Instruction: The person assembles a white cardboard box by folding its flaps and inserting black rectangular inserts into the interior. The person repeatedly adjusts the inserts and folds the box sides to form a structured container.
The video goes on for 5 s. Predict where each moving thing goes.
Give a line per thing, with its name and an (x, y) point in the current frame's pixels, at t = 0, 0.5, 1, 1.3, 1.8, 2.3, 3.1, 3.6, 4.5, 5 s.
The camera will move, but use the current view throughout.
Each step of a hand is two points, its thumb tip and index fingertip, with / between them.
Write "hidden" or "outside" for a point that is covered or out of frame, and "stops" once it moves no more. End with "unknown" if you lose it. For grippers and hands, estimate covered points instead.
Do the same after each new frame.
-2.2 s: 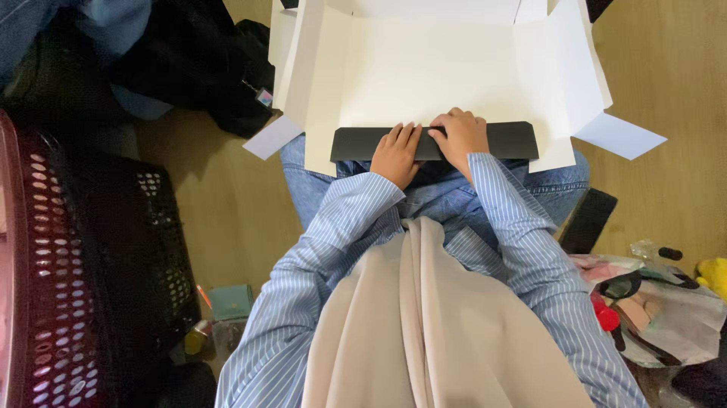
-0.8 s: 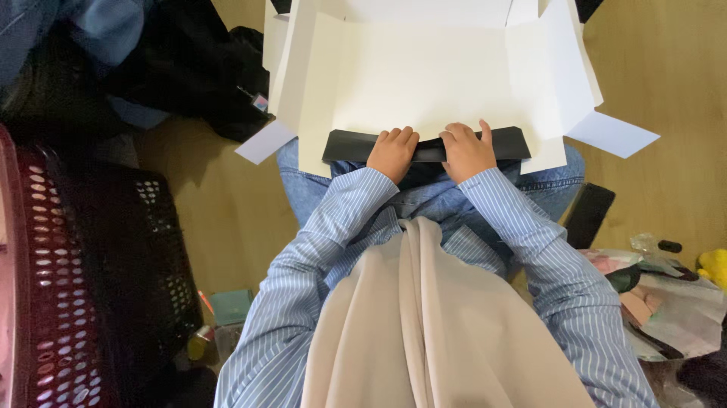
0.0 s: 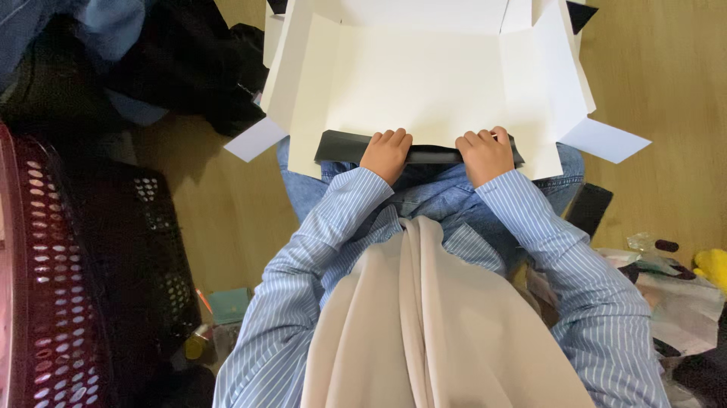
white and black folding cardboard box: (418, 83) (416, 84) (415, 85) (422, 91) (430, 100) (430, 111) (422, 116) (426, 118) (399, 155) (394, 180)
left hand: (405, 151)/(405, 145) (399, 155)/(404, 143) (396, 156)/(402, 144) (411, 162)/(415, 147) (392, 179)/(395, 150) (372, 181)/(376, 167) (347, 186)/(348, 182) (340, 184)/(344, 178) (406, 250)/(403, 242) (409, 272)/(407, 262)
right hand: (468, 149)/(462, 146) (479, 148)/(478, 145) (491, 150)/(493, 149) (462, 163)/(462, 133) (447, 167)/(445, 163) (413, 183)/(408, 177) (386, 185)/(385, 181) (428, 190)/(431, 167) (527, 213)/(506, 155) (428, 62)/(437, 29)

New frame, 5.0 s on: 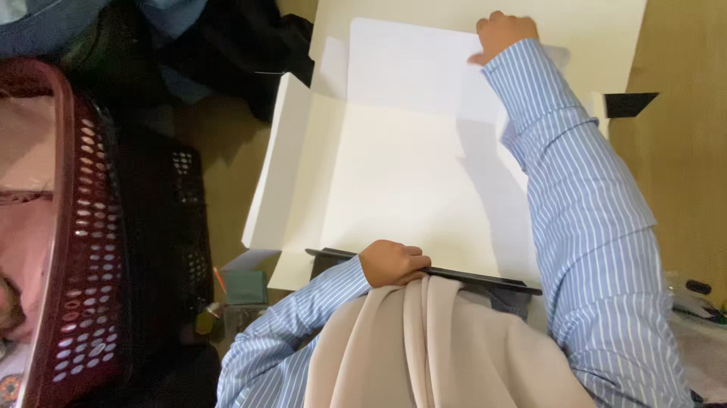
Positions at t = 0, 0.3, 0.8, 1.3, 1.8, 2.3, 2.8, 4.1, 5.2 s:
white and black folding cardboard box: (418, 181) (466, 123) (593, 35) (518, 77) (463, 108) (447, 115) (448, 107) (437, 116) (438, 124)
left hand: (423, 276)/(422, 265) (412, 218)/(415, 209) (360, 151)/(359, 129) (420, 244)/(432, 237) (409, 168)/(409, 160) (393, 127)/(410, 106) (404, 186)/(430, 116) (365, 197)/(386, 173) (342, 193)/(349, 170)
right hand: (467, 63)/(481, 29) (526, 33)/(545, 10) (652, 43)/(661, 38) (540, 163)/(519, 155) (439, 216)/(439, 201) (466, 198)/(457, 126) (462, 197)/(452, 132) (499, 213)/(483, 193) (522, 218)/(500, 195)

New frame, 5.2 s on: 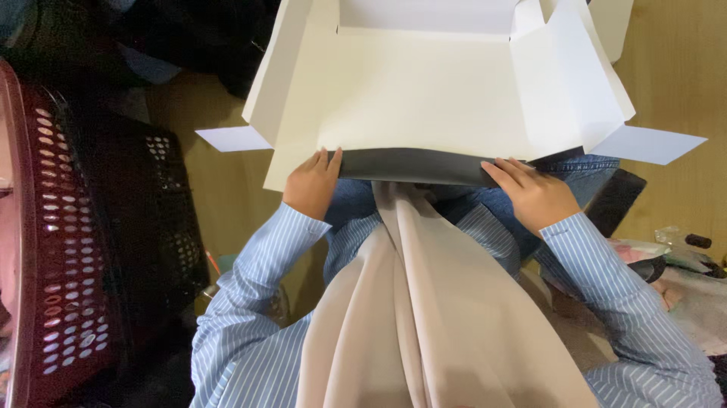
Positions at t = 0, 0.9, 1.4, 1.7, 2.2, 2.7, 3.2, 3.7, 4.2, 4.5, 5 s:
white and black folding cardboard box: (423, 93) (422, 90) (420, 85) (418, 82) (412, 89) (416, 86) (416, 89) (409, 95) stops
left hand: (329, 171)/(335, 148) (375, 188)/(389, 163) (394, 195)/(405, 165) (405, 195)/(410, 162) (403, 193)/(408, 143) (399, 188)/(407, 157) (402, 183)/(407, 175) (397, 186)/(403, 173) (394, 182)/(400, 170) stops
right hand: (512, 185)/(489, 162) (471, 191)/(446, 170) (443, 194)/(428, 174) (426, 201)/(420, 173) (422, 155)/(423, 148) (419, 165)/(421, 162) (432, 183)/(423, 174) (451, 182)/(437, 172) (474, 180)/(465, 175) (486, 180)/(479, 155) (488, 182)/(485, 167)

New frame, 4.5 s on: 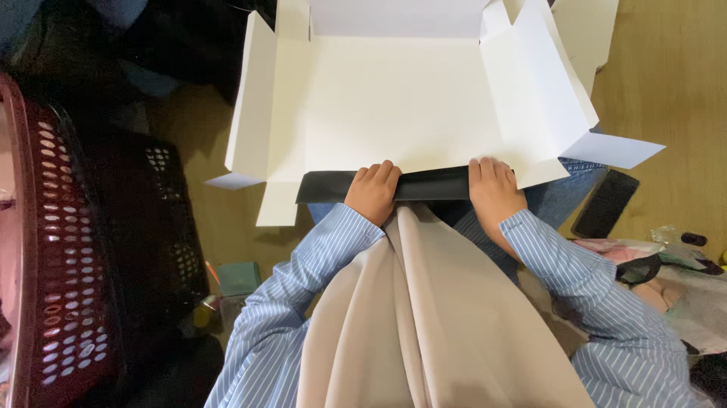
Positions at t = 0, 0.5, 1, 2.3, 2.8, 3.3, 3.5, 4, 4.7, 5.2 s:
white and black folding cardboard box: (398, 100) (401, 99) (412, 99) (420, 104) (419, 106) (420, 102) (418, 102) (412, 100) (411, 109) (413, 114)
left hand: (390, 189)/(396, 176) (388, 189)/(396, 176) (404, 186)/(410, 173) (364, 193)/(373, 174) (352, 187)/(354, 180) (342, 187)/(342, 184) (339, 188)/(339, 187) (337, 193)/(339, 188) (323, 206)/(322, 198) (252, 145)/(254, 145)
right hand: (483, 183)/(475, 158) (485, 184)/(481, 170) (426, 184)/(422, 173) (412, 188)/(406, 180) (394, 190)/(387, 182) (379, 192)/(372, 182) (380, 194)/(374, 185) (418, 198)/(421, 177) (438, 204)/(453, 193) (431, 259)/(423, 232)

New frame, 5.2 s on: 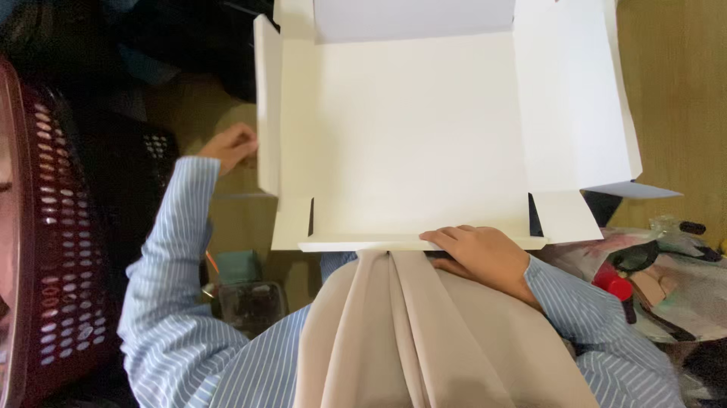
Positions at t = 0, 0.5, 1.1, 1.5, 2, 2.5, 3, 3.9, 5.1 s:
white and black folding cardboard box: (418, 119) (419, 123) (431, 123) (427, 118) (415, 122) (420, 121) (415, 117) (405, 118) (406, 110)
left hand: (257, 148)/(259, 149) (297, 168)/(316, 151) (273, 228)/(312, 207) (298, 217)/(306, 203) (309, 184)/(298, 165) (316, 182)/(300, 167) (356, 203)/(353, 193) (281, 106)/(286, 124) (298, 124)/(299, 108)
right hand: (436, 264)/(428, 237) (491, 240)/(485, 199) (598, 190)/(563, 181) (597, 212)/(543, 194) (564, 172)/(562, 169) (552, 162)/(558, 161) (487, 195)/(498, 182) (558, 205)/(521, 193) (501, 134)/(498, 103)

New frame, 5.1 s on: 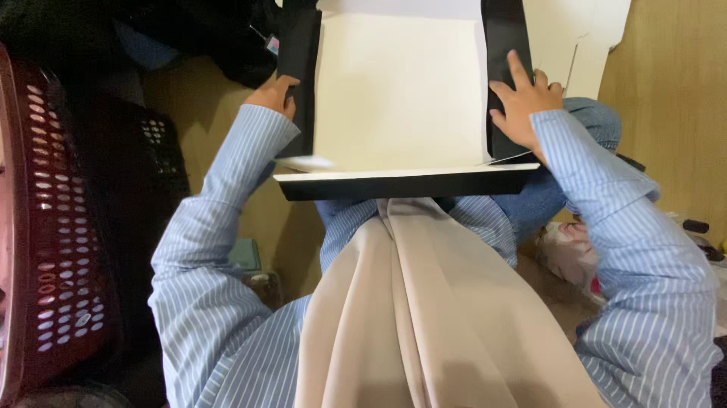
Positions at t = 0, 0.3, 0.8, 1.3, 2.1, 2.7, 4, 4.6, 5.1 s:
white and black folding cardboard box: (400, 91) (394, 121) (393, 110) (381, 115) (386, 110) (398, 102) (392, 102) (389, 104) (386, 87)
left hand: (289, 103)/(290, 86) (283, 147)/(283, 118) (293, 159)/(289, 122) (296, 159)/(288, 127) (292, 128)/(283, 115) (271, 178)/(288, 178) (321, 203)/(316, 189) (312, 210)/(315, 209) (328, 170)/(328, 167)
right hand: (495, 118)/(494, 86) (500, 152)/(496, 119) (491, 17)/outside (449, 19)/outside (482, 75)/(485, 63) (541, 186)/(500, 182) (472, 188)/(467, 174) (471, 215)/(459, 195) (449, 160)/(453, 159)

